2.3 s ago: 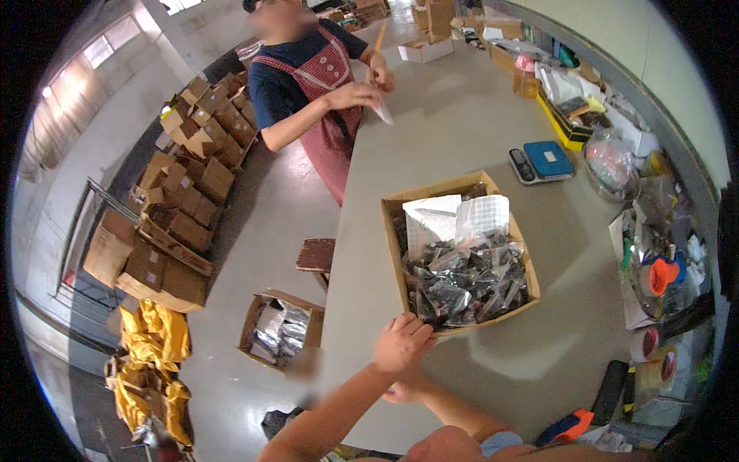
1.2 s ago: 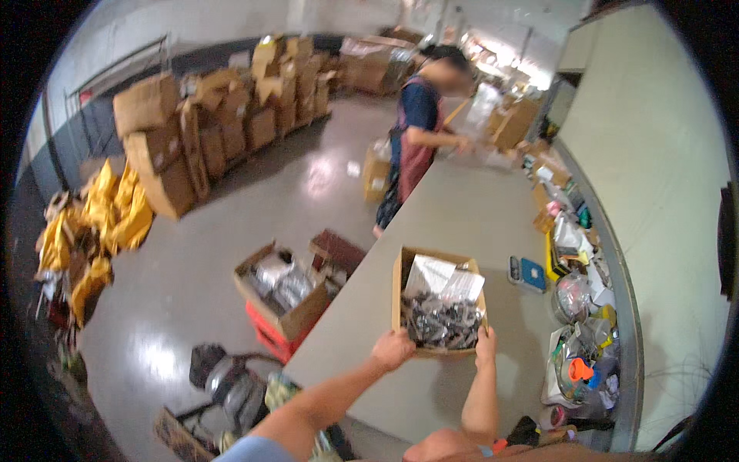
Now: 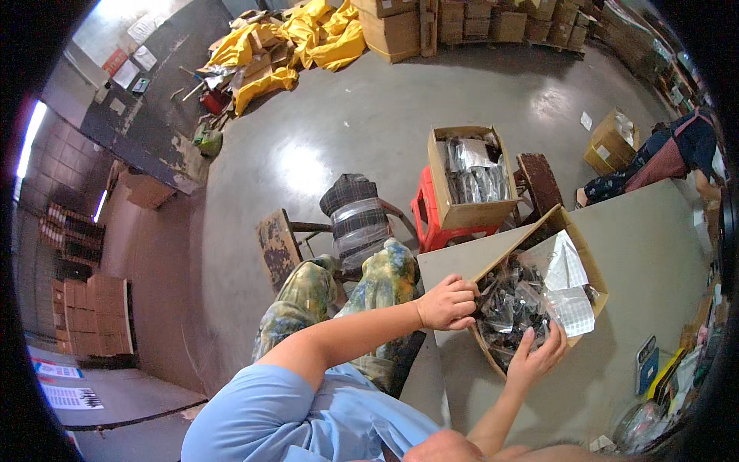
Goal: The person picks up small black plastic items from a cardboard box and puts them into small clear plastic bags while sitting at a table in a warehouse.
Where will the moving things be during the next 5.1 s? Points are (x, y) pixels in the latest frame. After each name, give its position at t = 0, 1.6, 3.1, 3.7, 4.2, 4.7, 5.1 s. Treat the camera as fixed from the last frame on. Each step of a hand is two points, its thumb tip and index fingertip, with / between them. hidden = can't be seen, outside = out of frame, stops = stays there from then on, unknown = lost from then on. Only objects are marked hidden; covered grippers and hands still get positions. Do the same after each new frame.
cardboard box of black plastic parts: (537, 295) (534, 313) stops
left hand: (473, 319)/(467, 309) (362, 407)/(482, 368) unknown
right hand: (534, 331)/(554, 323) (520, 332)/(543, 324) (583, 352)/(610, 345) unknown

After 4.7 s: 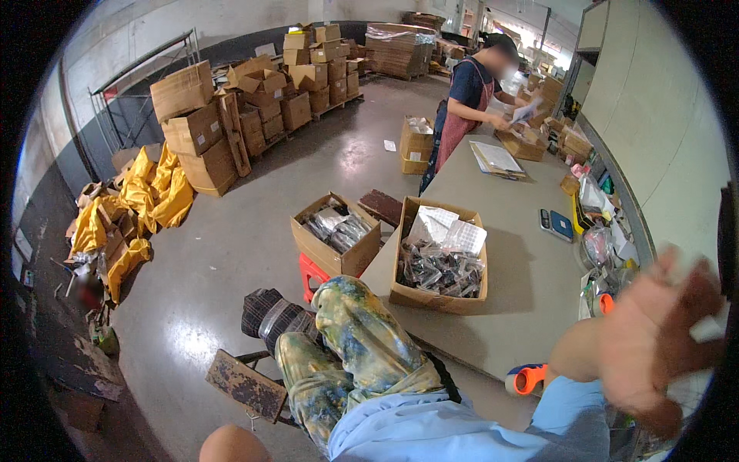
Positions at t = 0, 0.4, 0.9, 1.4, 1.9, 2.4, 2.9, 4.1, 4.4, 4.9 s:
stack of small clear zip bags: hidden hidden hidden hidden hidden hidden (504, 247) (413, 252) (410, 248) (408, 248)
clear plastic wrapper with red print: hidden hidden hidden hidden hidden hidden (504, 247) (413, 253) (410, 250) (408, 250)
left hand: outside outside (336, 398)/(330, 386) (416, 316)/(418, 301) (426, 275)/(427, 257) (428, 281)/(430, 261) (440, 291)/(439, 269) (414, 256)/(418, 264) (412, 255)/(416, 268) (417, 265)/(418, 271)

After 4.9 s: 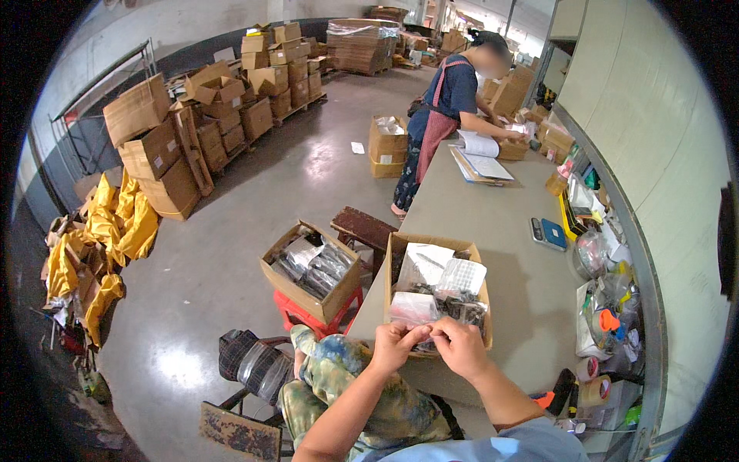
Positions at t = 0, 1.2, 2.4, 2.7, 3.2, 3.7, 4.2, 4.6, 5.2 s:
stack of small clear zip bags: (413, 310) (422, 334) (436, 339) (437, 346) (443, 346) (445, 336) (464, 316) (452, 320) (454, 325)
clear plastic wrapper with red print: (413, 312) (423, 334) (437, 339) (439, 346) (442, 347) (430, 337) (394, 324) (335, 286) (306, 275)
left hand: (425, 328)/(425, 332) (456, 363)/(454, 357) (414, 348)/(414, 321) (419, 350)/(409, 328) (424, 357)/(416, 334) (385, 322)/(399, 318) (342, 308)/(359, 311) (297, 292)/(295, 289) (290, 289)/(288, 285)
right hand: (434, 334)/(436, 330) (449, 349)/(444, 340) (443, 347)/(439, 327) (444, 365)/(430, 338) (432, 360)/(431, 338) (463, 333)/(456, 321) (477, 317)/(471, 302) (468, 322)/(470, 310) (470, 327)/(482, 317)

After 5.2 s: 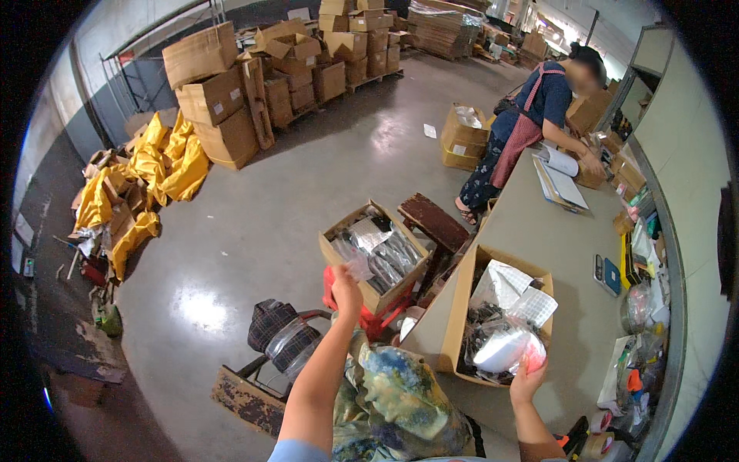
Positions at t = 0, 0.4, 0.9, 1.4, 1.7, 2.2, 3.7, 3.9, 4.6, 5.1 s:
cardboard box of black plastic parts: (499, 318) (499, 318) (499, 318) (499, 320) (519, 303) (525, 299) stops
stack of small clear zip bags: (509, 351) (512, 355) (497, 351) (522, 345) (544, 318) (529, 331) (441, 326) (432, 327) (466, 341) (465, 328)
clear plastic wrapper with red print: (369, 263) (388, 261) stops
left hand: (350, 275)/(348, 270) (399, 301)/(393, 282) (442, 305)/(430, 291) (454, 345)/(438, 323) (486, 317)/(473, 304) (501, 325)/(483, 285) (426, 341)/(433, 334) (419, 337)/(426, 326) (471, 340)/(472, 306) (468, 324)/(460, 297)
right hand: (524, 357)/(538, 350) (525, 359)/(537, 352) (513, 359)/(521, 355) (537, 350)/(544, 344) (558, 324)/(565, 323) (536, 332)/(542, 320) (443, 334)/(446, 335) (443, 336)/(446, 338) (470, 347)/(470, 333) (474, 333)/(476, 321)

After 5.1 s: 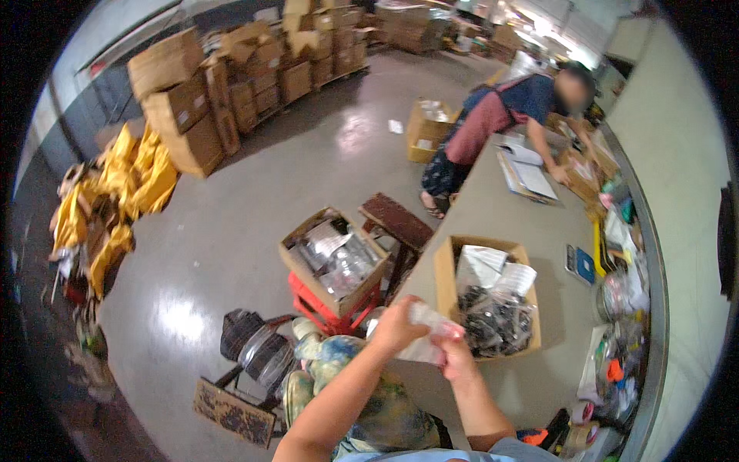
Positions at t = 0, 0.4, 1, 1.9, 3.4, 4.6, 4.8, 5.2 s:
stack of small clear zip bags: (423, 333) (452, 326) (454, 337) (429, 306) (445, 286) (452, 290) stops
left hand: (424, 329)/(415, 301) (447, 322)/(430, 291) (437, 326)/(432, 291) (418, 305)/(404, 269) (403, 282)/(388, 269) (418, 280)/(414, 272) (416, 281)/(412, 273) (407, 287)/(402, 276)
right hand: (432, 336)/(434, 324) (465, 321)/(456, 308) (464, 325)/(453, 317) (441, 309)/(437, 295) (451, 288)/(451, 272) (463, 293)/(461, 275) (464, 292)/(462, 275) (458, 290)/(456, 275)

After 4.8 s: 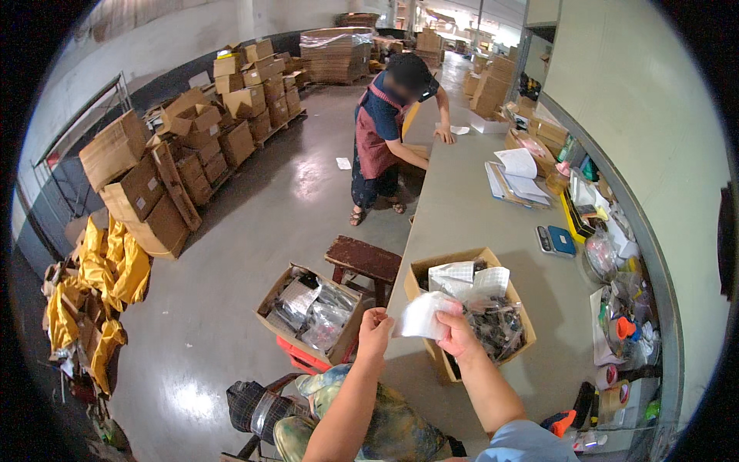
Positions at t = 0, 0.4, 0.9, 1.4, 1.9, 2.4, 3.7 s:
white cardboard tray with brown interior: hidden hidden hidden hidden hidden (440, 138) (418, 227)
left hand: (391, 318)/(385, 310) (381, 327)/(373, 318) outside outside (370, 453)/outside (390, 278)/(380, 259) (383, 257)/(379, 250)
right hand: (439, 315)/(433, 299) (432, 315)/(428, 301) (427, 318)/(422, 303) (426, 318)/(420, 303) (428, 317)/(421, 303) (425, 316)/(416, 304) (421, 322)/(414, 310)

